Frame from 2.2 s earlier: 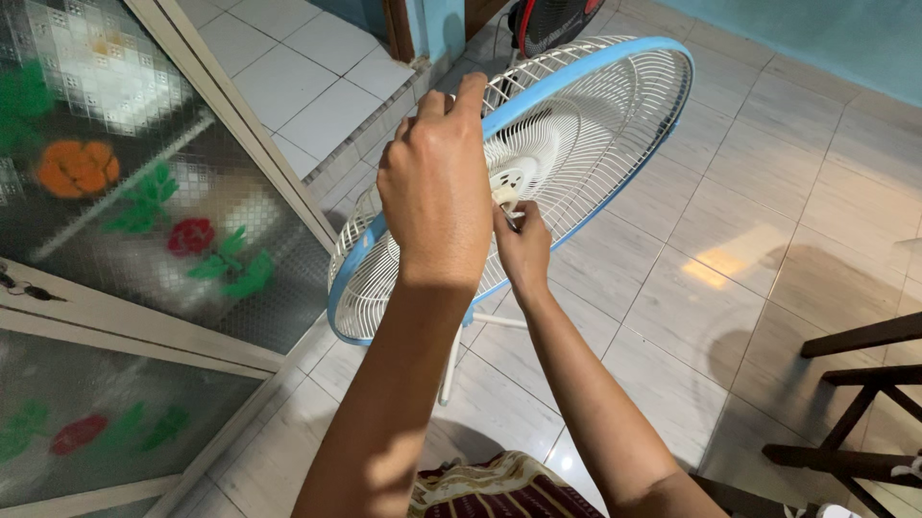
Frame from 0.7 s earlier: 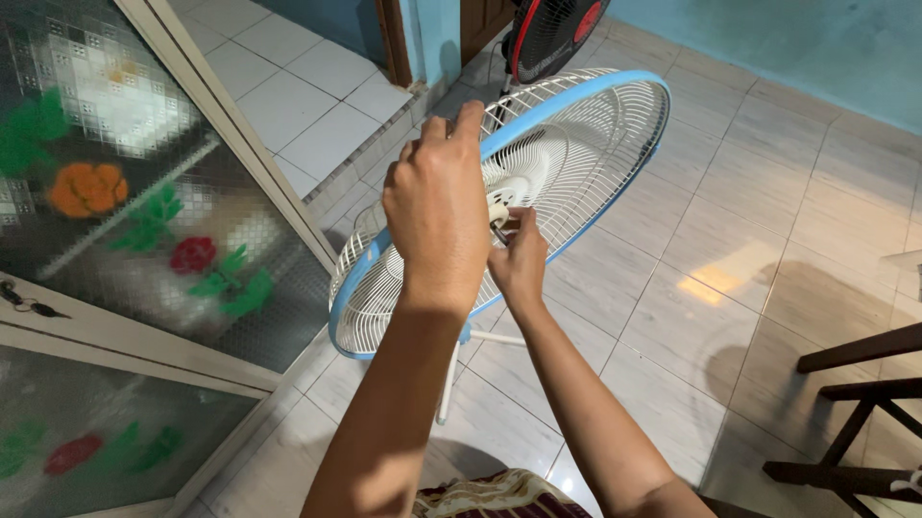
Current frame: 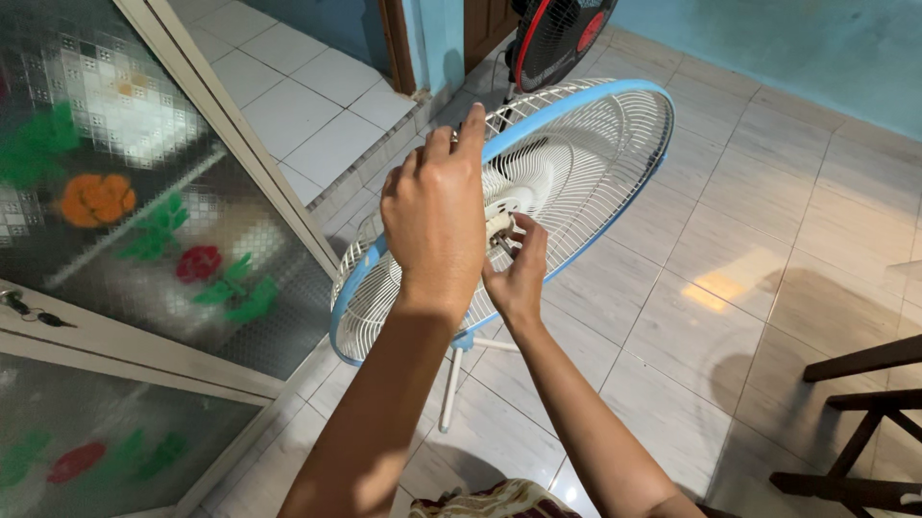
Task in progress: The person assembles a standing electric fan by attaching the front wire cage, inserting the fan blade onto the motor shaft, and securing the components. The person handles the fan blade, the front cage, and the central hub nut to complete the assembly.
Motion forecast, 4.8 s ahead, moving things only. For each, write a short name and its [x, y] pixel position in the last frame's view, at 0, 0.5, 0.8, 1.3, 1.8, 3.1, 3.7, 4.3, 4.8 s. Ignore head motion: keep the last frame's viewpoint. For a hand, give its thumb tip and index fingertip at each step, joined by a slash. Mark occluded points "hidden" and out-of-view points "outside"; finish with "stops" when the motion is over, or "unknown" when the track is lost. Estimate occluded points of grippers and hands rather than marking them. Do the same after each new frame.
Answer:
white wire fan cage with blue rim: [498, 213] [493, 212] [487, 212] [482, 203] [482, 210] [483, 218] [481, 212] [480, 212] [488, 216]
cream ribbed hub nut: [498, 226] [492, 226] [489, 228] [495, 234] hidden [510, 246] [507, 241] stops
left hand: [457, 163]/[467, 107] [526, 320]/[536, 309] [458, 326]/[472, 336] [449, 162]/[436, 127] [469, 211]/[450, 127] [472, 205]/[451, 134] [470, 210]/[448, 132] [472, 197]/[446, 131] [470, 196]/[445, 135]
right hand: [478, 249]/[518, 217] [474, 244]/[507, 211] [470, 247]/[504, 212] [473, 250]/[507, 217] [507, 242]/[526, 227] [519, 221]/[493, 255] [482, 239]/[514, 233] [508, 228]/[527, 224] [514, 224]/[501, 246]

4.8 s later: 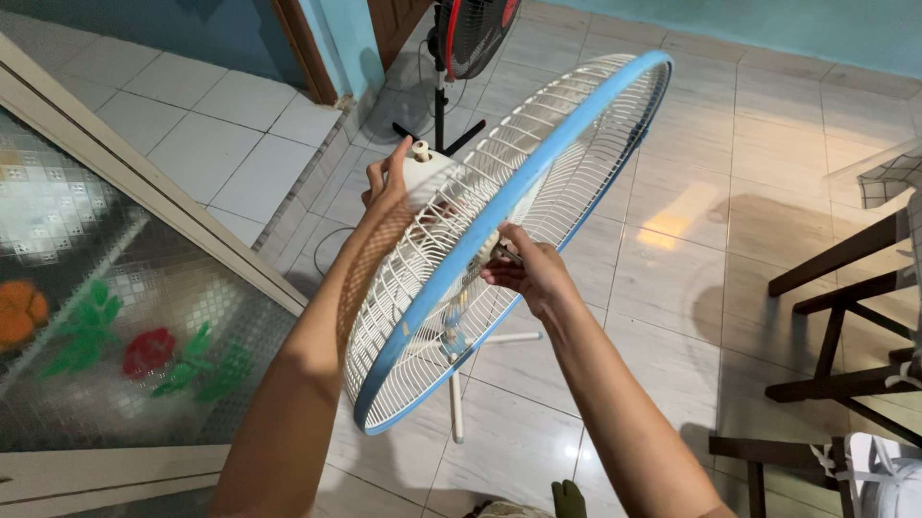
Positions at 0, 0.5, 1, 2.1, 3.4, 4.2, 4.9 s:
white wire fan cage with blue rim: [498, 233] [482, 229] [482, 229] [441, 218] stops
cream ribbed hub nut: [497, 245] [480, 229] [468, 209] [456, 187] [457, 201] [462, 210] [458, 201]
left hand: [445, 205]/[403, 144] [234, 215]/[230, 172] [325, 350]/[248, 349] [350, 372]/[328, 357] [470, 296]/[435, 286] [440, 259]/[439, 238] [459, 257]/[443, 236]
right hand: [504, 228]/[493, 253] [551, 224]/[518, 242] [487, 251]/[485, 184] [450, 211]/[478, 197] [470, 231]/[459, 201] [456, 241]/[484, 196] [460, 232]/[478, 185]

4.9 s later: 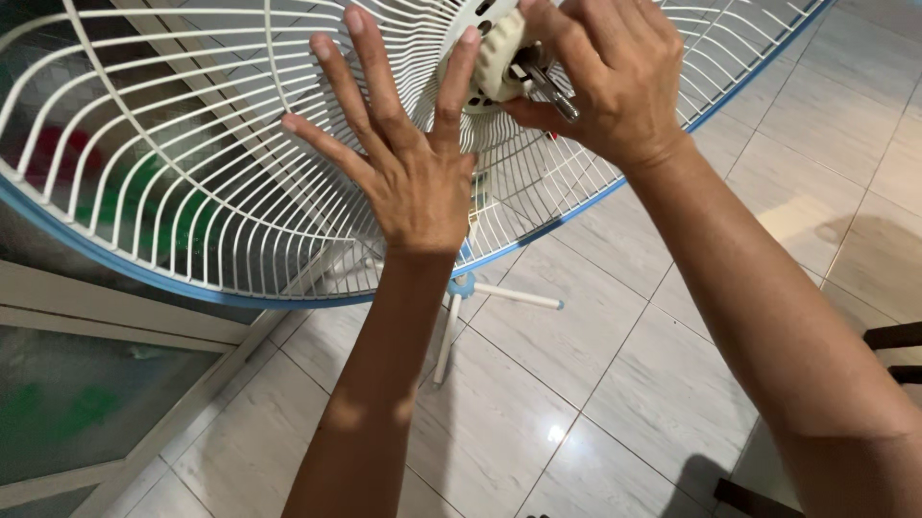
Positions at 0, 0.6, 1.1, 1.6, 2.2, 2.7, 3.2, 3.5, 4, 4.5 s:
cream ribbed hub nut: [507, 58] [503, 53] [506, 58] [515, 41] [518, 59] [515, 63] [513, 60] [513, 55] stops
left hand: [487, 150]/[457, 65] [481, 141]/[444, 66] [486, 144]/[445, 68] [403, 128]/[447, 62] [430, 128]/[462, 72] [486, 140]/[459, 73] [456, 122]/[467, 74] [432, 113]/[471, 67] [434, 113]/[471, 58] [484, 137]/[467, 64]
right hand: [493, 98]/[539, 12] [492, 91]/[544, 11] [483, 113]/[525, 19] [466, 51]/[545, 43] [469, 87]/[568, 33] [491, 118]/[541, 22] [490, 114]/[540, 19] [462, 108]/[546, 32] [460, 80]/[561, 24] [491, 105]/[543, 6]

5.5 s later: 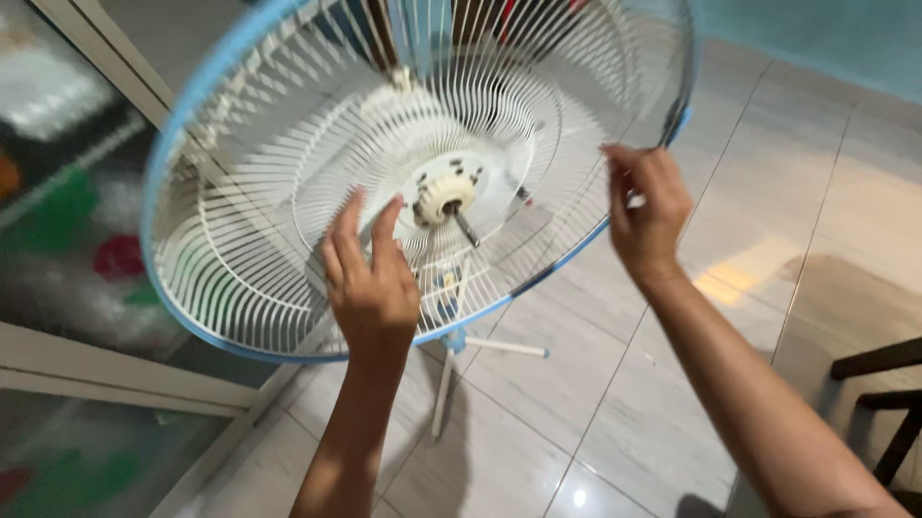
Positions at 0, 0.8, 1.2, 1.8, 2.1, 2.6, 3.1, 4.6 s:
white wire fan cage with blue rim: [436, 184] [467, 189] [471, 188] [471, 187] [455, 183] [456, 188] [469, 181] [467, 184]
left hand: [394, 240]/[398, 198] [339, 66]/[341, 4] [333, 58]/[345, 14] [313, 57]/[325, 22] [319, 50]/[333, 11] [309, 34]/outside [316, 35]/outside [443, 242]/[426, 186]
right hand: [610, 161]/[606, 147] [464, 14]/outside outside [668, 15]/outside [668, 58]/[674, 43] [663, 158]/[664, 155] [657, 180]/[657, 177] [459, 238]/[499, 176]

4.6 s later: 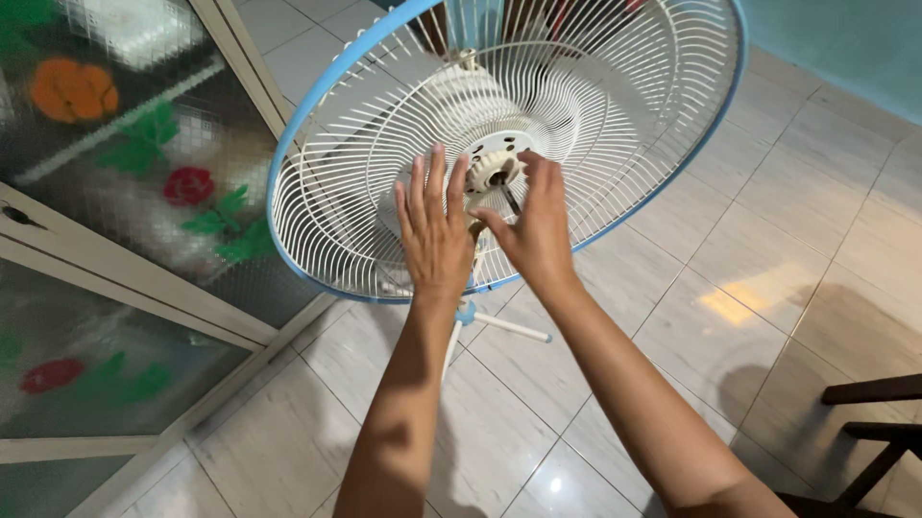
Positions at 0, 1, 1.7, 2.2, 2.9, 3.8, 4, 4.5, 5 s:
white wire fan cage with blue rim: [497, 161] [499, 151] [503, 159] [503, 159] [487, 160] [484, 176] stops
left hand: [468, 212]/[461, 157] [471, 187]/[476, 148] [484, 246]/[460, 195] [451, 385]/[437, 347] [286, 248]/[267, 225] [677, 435]/[684, 426] [847, 495]/[847, 490] outside outside
right hand: [483, 208]/[528, 156] [469, 168]/[516, 148] [511, 211]/[543, 187] [580, 387]/[583, 389] [511, 402]/[512, 401] [783, 479]/[778, 465] outside outside outside

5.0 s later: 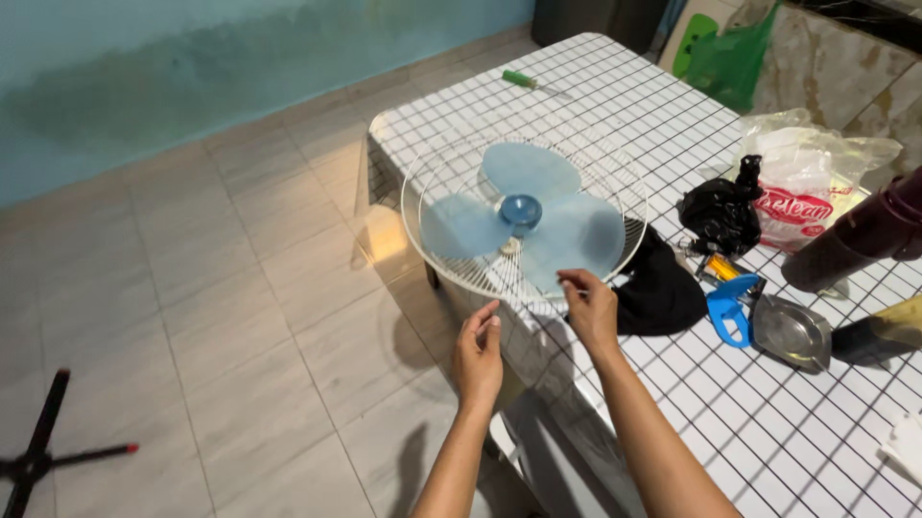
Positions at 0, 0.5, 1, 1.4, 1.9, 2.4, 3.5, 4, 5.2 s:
translucent blue fan blade: [520, 213] [532, 218] [551, 188] [512, 199] [423, 251] [378, 374] [322, 465] [319, 482] outside
left hand: [497, 320]/[495, 305] [506, 286]/[502, 271] [511, 263]/[500, 251] [510, 245]/[498, 236] [436, 289]/[376, 250] [397, 417]/[307, 386] outside outside outside
right hand: [567, 281]/[566, 272] [621, 228]/[641, 208] [657, 209]/[650, 209] [623, 236]/[616, 234] [499, 306]/[485, 303] [443, 359]/[425, 364] [453, 393]/[437, 395] [440, 405]/[422, 405] outside/[305, 508]

